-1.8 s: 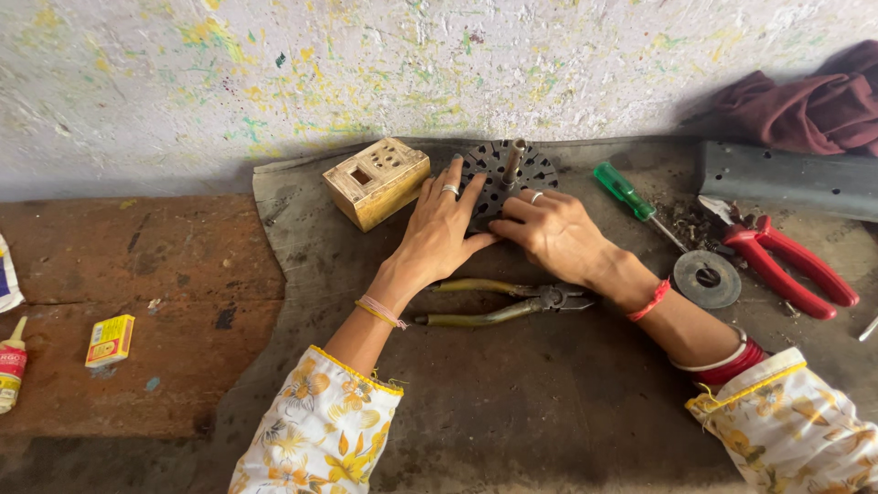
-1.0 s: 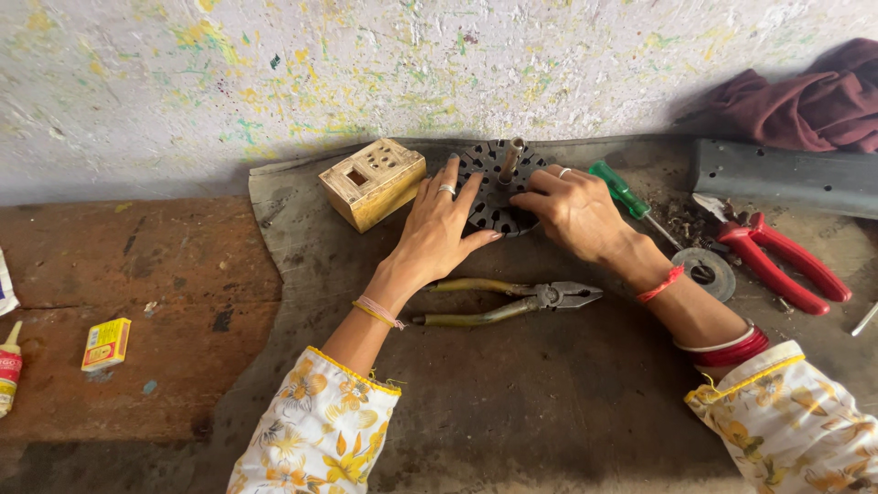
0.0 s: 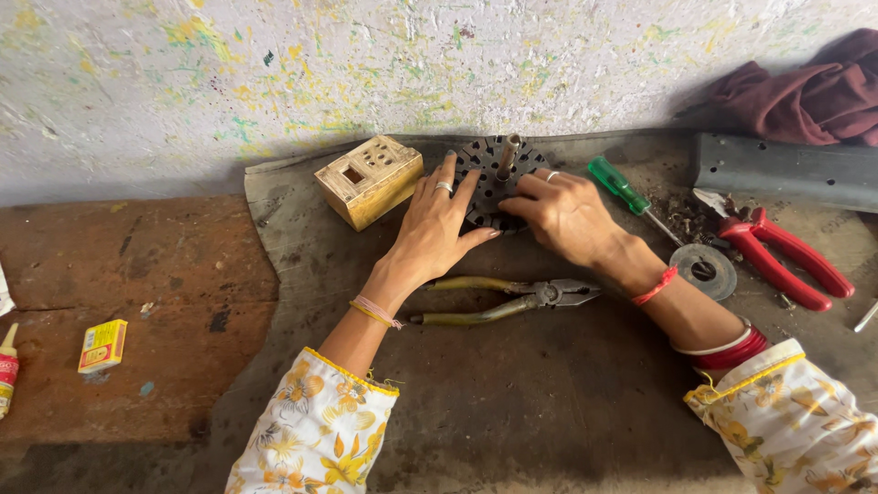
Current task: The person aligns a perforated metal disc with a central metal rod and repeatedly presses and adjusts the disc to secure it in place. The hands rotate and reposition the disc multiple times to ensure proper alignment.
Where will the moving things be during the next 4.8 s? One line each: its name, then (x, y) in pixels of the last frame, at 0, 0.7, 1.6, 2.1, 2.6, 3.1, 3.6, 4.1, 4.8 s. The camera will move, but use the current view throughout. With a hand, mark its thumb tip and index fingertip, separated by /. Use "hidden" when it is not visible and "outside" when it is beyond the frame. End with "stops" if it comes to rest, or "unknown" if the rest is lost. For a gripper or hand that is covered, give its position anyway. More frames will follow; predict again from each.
right hand: (532, 218)/(507, 203) (535, 214)/(511, 200) (518, 233)/(493, 217) (523, 229)/(497, 215) (525, 228)/(499, 213) (527, 214)/(498, 206) (533, 215)/(508, 201) (536, 210)/(513, 197) (527, 220)/(503, 207)

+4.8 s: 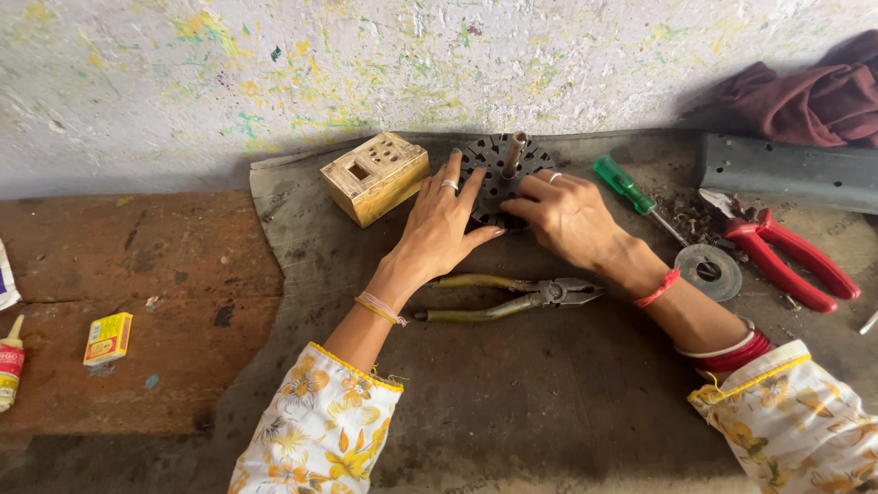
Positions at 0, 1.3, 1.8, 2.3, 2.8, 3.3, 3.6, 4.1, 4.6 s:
right hand: (531, 219)/(507, 205) (527, 227)/(502, 212) (526, 229)/(500, 216) (533, 230)/(502, 212) (535, 224)/(507, 211) (536, 225)/(505, 209) (556, 205)/(529, 181) (554, 205)/(526, 186) (553, 208)/(523, 188)

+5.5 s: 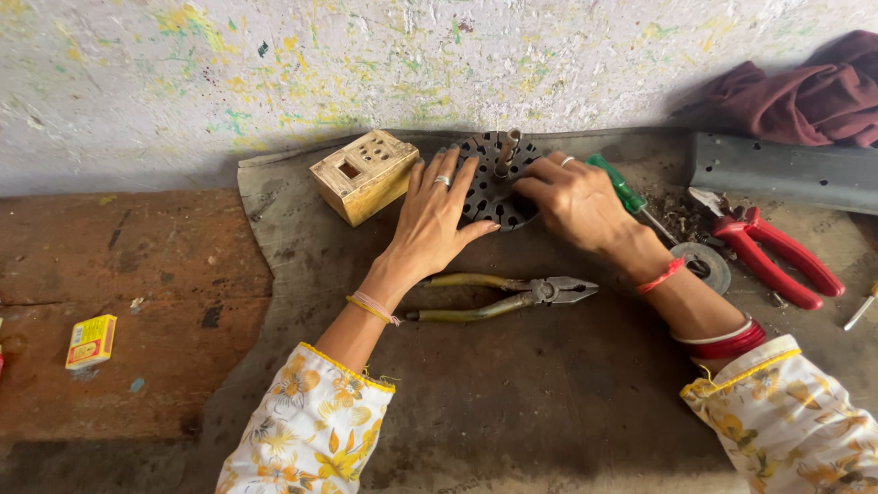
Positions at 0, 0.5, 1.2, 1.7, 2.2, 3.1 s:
right hand: (543, 199)/(521, 184) (551, 191)/(529, 175) (540, 206)/(510, 190) (539, 207)/(501, 190) (551, 203)/(519, 179) (552, 191)/(536, 181)

